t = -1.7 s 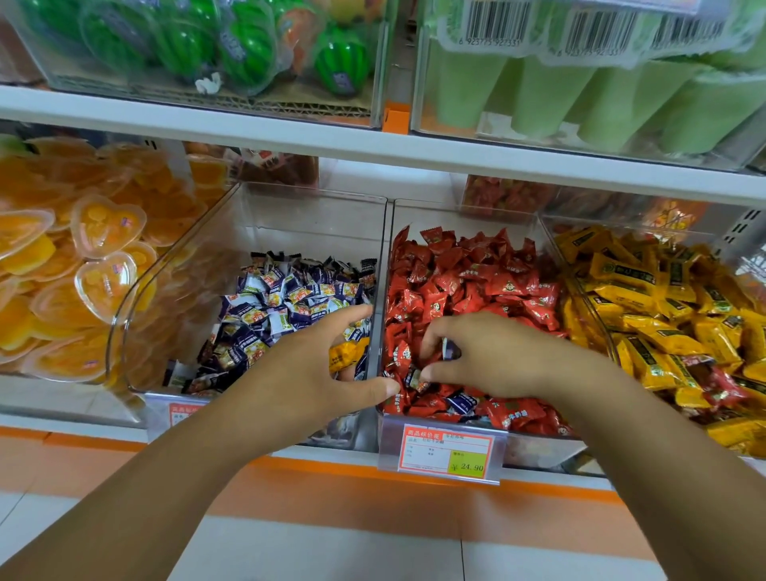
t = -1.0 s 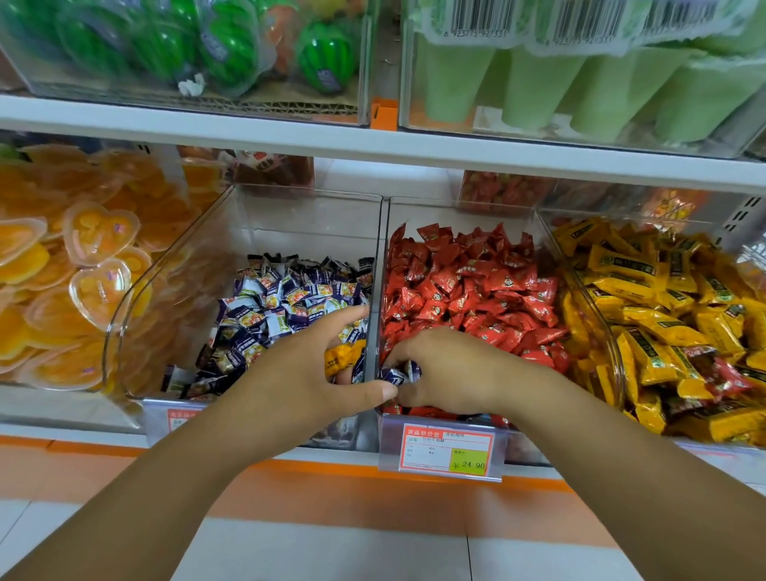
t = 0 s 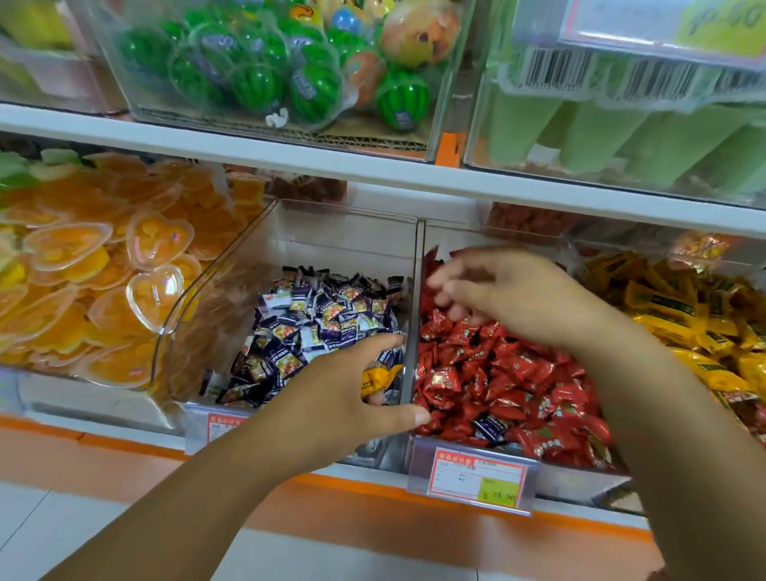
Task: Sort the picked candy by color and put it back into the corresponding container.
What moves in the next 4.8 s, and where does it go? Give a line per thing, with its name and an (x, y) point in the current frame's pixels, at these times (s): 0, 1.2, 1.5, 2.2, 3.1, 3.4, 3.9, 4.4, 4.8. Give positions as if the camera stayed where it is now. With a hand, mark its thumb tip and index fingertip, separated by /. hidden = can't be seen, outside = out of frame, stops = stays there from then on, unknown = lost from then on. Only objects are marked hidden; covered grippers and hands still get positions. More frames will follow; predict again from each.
blue and white wrapped candy: (490, 429) (360, 282) hidden hidden hidden hidden hidden hidden hidden
blue and white wrapped candies: hidden (492, 432) (492, 432) (493, 380) (436, 366) (440, 366) (434, 372) (451, 384) (485, 309)
left hand: (431, 412)/(412, 320) (435, 414)/(416, 323) (431, 418)/(414, 323) (431, 428)/(419, 328) (432, 422)/(421, 326) (431, 419)/(420, 330) stops
right hand: (442, 285)/(423, 284) (385, 276)/(379, 234) (508, 447)/(470, 421) (479, 403)/(465, 396) (436, 402)/(415, 328) (426, 389)/(416, 344) (413, 379)/(410, 340) (433, 377)/(415, 351) (461, 302)/(448, 280)

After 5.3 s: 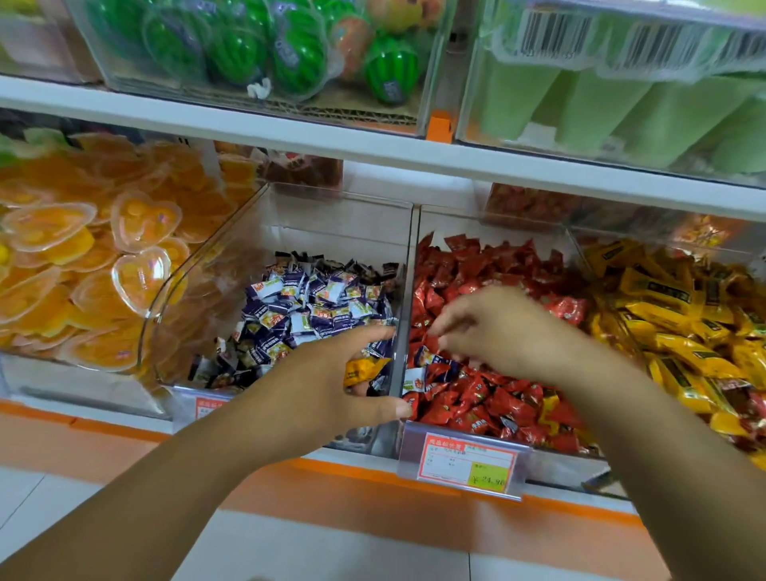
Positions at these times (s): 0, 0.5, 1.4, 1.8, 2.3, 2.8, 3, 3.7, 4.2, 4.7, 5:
bunch of yellow wrapped candies: (364, 370) (361, 367) (363, 370) (364, 371) (366, 369) (368, 367) (368, 366) (370, 355) (389, 334) (390, 306) (379, 294)
yellow wrapped candy: hidden hidden hidden hidden hidden (478, 303) (474, 338) (480, 371) (457, 299) (458, 290) (395, 277)
yellow wrapped candy: hidden hidden hidden hidden (481, 389) (481, 389) (481, 389) (467, 388) (430, 296) (432, 288) (391, 283)
left hand: (417, 408)/(409, 317) (411, 403)/(402, 313) (413, 404)/(404, 314) (418, 407)/(408, 316) (421, 408)/(410, 316) (420, 409)/(413, 322) (419, 405)/(413, 322) (430, 390)/(420, 303) (451, 341)/(438, 306) (481, 330)/(443, 285) (423, 295)/(426, 278)
right hand: (437, 338)/(423, 334) (444, 359)/(421, 347) (439, 271)/(420, 246) (494, 442)/(458, 375) (485, 377)/(464, 347) (500, 301)/(486, 262) (505, 322)/(490, 317) (466, 404)/(485, 394) (422, 315)/(422, 317) (419, 313)/(425, 312) (395, 330)/(381, 313)

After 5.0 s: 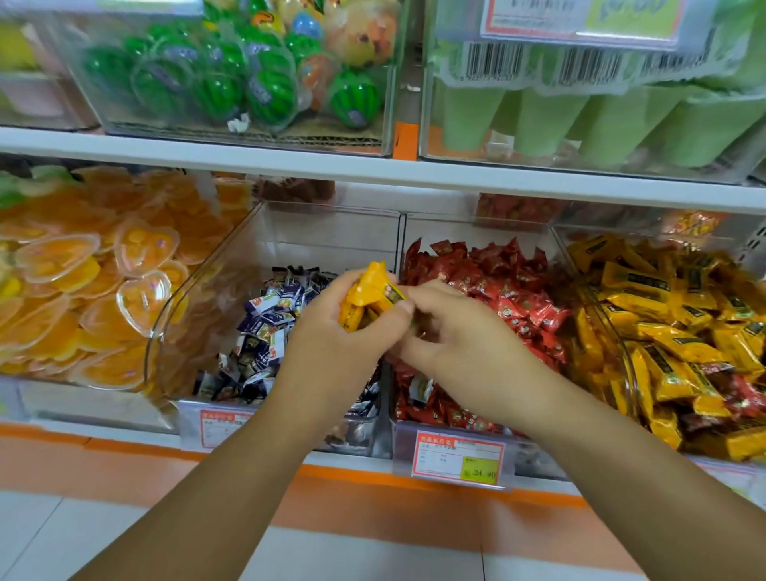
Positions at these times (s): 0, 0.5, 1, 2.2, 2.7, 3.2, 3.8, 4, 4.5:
bunch of yellow wrapped candies: (364, 302) (314, 309) (304, 311) (315, 336) (303, 338) (303, 354) (317, 348) (333, 352) (354, 353)
blue and white wrapped candies: (420, 389) (420, 389) (420, 389) (443, 372) (425, 390) (363, 273) hidden hidden hidden
blue and white wrapped candy: hidden hidden hidden hidden hidden (462, 386) (462, 386) (462, 386) (409, 356)
left hand: (406, 300)/(407, 284) (344, 308)/(325, 322) (349, 328)/(334, 314) (362, 346)/(337, 330) (351, 349)/(325, 332) (344, 367)/(324, 354) (355, 363)/(336, 349) (375, 369)/(354, 348) (395, 371)/(374, 347)
right hand: (383, 335)/(368, 320) (419, 345)/(405, 313) (453, 319)/(449, 316) (443, 371)/(433, 373) (439, 389)/(427, 392) (392, 277)/(377, 265) (409, 281)/(386, 272) (475, 361)/(460, 362) (476, 389)/(455, 368)

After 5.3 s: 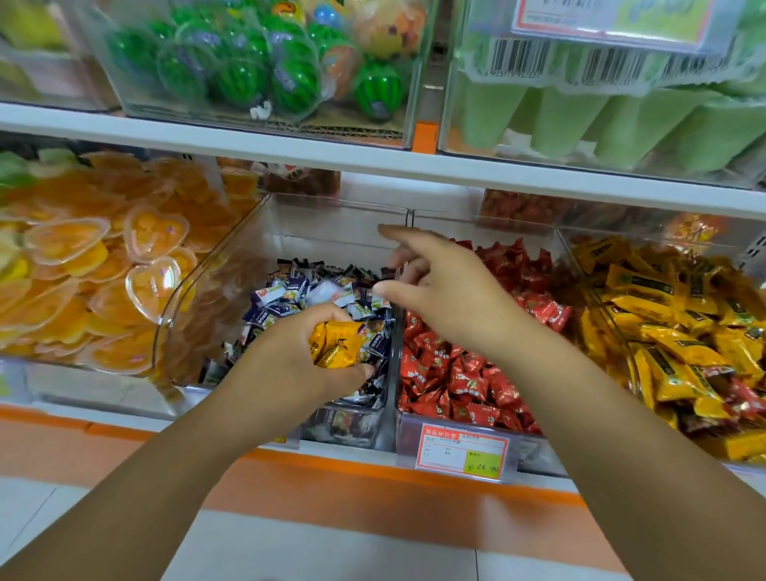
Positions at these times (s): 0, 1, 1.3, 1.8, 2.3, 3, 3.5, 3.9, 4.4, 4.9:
bunch of yellow wrapped candies: (336, 344) (365, 344) (363, 345) (360, 346) (358, 348) (336, 343) (357, 348) (369, 350) (367, 349) (360, 349)
handful of red wrapped candies: hidden (436, 348) (469, 278) hidden hidden hidden hidden hidden hidden hidden
blue and white wrapped candy: hidden hidden (496, 392) (490, 399) (486, 305) hidden hidden hidden hidden hidden
handful of red wrapped candies: hidden hidden hidden hidden hidden hidden (500, 388) (479, 379) (446, 285) hidden
blue and white wrapped candies: hidden hidden hidden hidden hidden hidden hidden hidden (498, 368) (496, 389)
left hand: (379, 360)/(356, 336) (414, 370)/(389, 339) (407, 370)/(385, 341) (406, 371)/(388, 336) (401, 372)/(380, 346) (379, 363)/(356, 341) (402, 374)/(381, 343) (413, 375)/(391, 348) (415, 379)/(386, 349) (406, 375)/(384, 345)
right hand: (372, 283)/(370, 232) (435, 380)/(419, 328) (457, 300)/(453, 264) (493, 393)/(469, 387) (469, 319)/(467, 312) (459, 290)/(439, 288) (493, 436)/(470, 351) (479, 414)/(461, 371) (455, 304)/(443, 253) (497, 415)/(491, 389)

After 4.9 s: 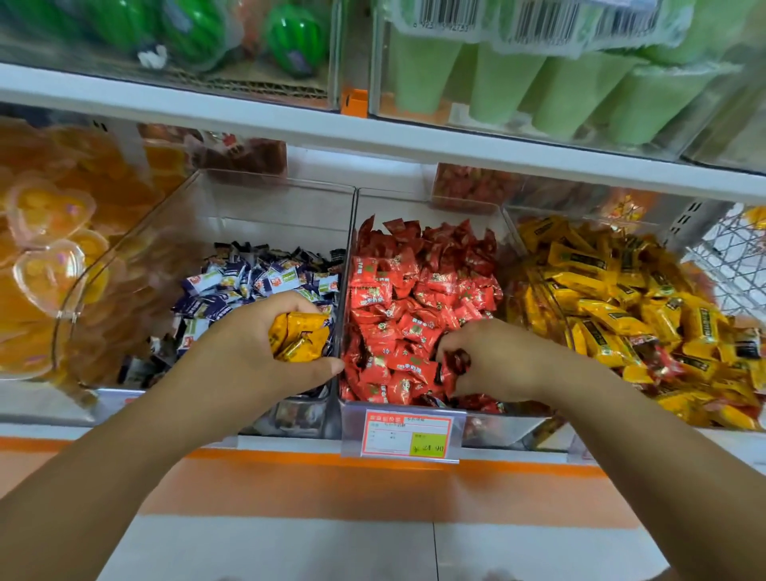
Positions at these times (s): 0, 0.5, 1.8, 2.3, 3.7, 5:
bunch of yellow wrapped candies: (299, 337) (297, 337) (284, 337) (275, 336) (311, 339) (308, 338)
blue and white wrapped candies: (441, 369) (440, 390) (405, 311) (394, 320) hidden hidden
left hand: (349, 362)/(326, 331) (345, 358)/(318, 336) (334, 357)/(309, 329) (324, 357)/(294, 340) (361, 361)/(333, 341) (356, 360)/(331, 334)
right hand: (447, 394)/(441, 369) (446, 407)/(450, 386) (402, 309)/(385, 283) (393, 303)/(385, 306) (431, 419)/(432, 361) (434, 276)/(424, 237)

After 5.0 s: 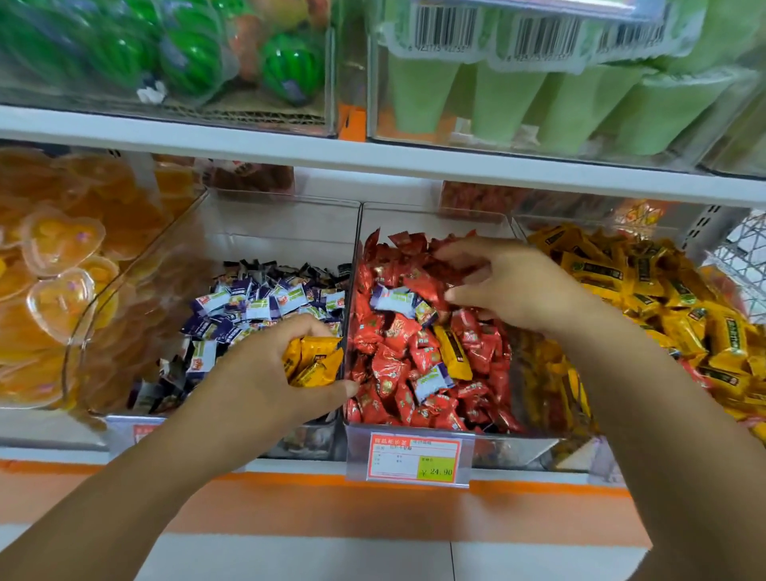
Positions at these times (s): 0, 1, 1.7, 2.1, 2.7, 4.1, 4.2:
bunch of yellow wrapped candies: (314, 361) (309, 362) (296, 362) (277, 364) (272, 357) (294, 353) (301, 350)
blue and white wrapped candies: (400, 302) (444, 290) (425, 281) (342, 252) hidden hidden hidden
left hand: (363, 383)/(337, 356) (360, 381)/(332, 354) (343, 380)/(311, 367) (327, 379)/(290, 368) (322, 374)/(296, 351) (344, 370)/(315, 355) (350, 366)/(324, 354)
right hand: (442, 291)/(430, 252) (436, 285)/(417, 275) (418, 286)/(399, 270) (338, 257)/(314, 242) (424, 342)/(406, 336) (445, 385)/(451, 344) (457, 365)/(454, 333)

